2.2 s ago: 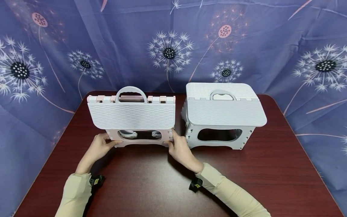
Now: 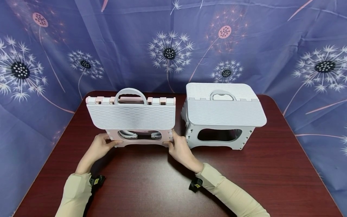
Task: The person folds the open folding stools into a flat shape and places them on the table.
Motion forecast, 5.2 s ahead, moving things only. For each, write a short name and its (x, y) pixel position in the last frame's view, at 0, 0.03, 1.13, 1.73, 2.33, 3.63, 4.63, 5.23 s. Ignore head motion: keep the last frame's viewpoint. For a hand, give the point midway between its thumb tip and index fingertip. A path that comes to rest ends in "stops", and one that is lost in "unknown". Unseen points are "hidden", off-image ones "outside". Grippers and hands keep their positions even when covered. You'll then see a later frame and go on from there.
left hand: (123, 141) (123, 141) (123, 141) (122, 142) (123, 141) (123, 142) (119, 140) (116, 139)

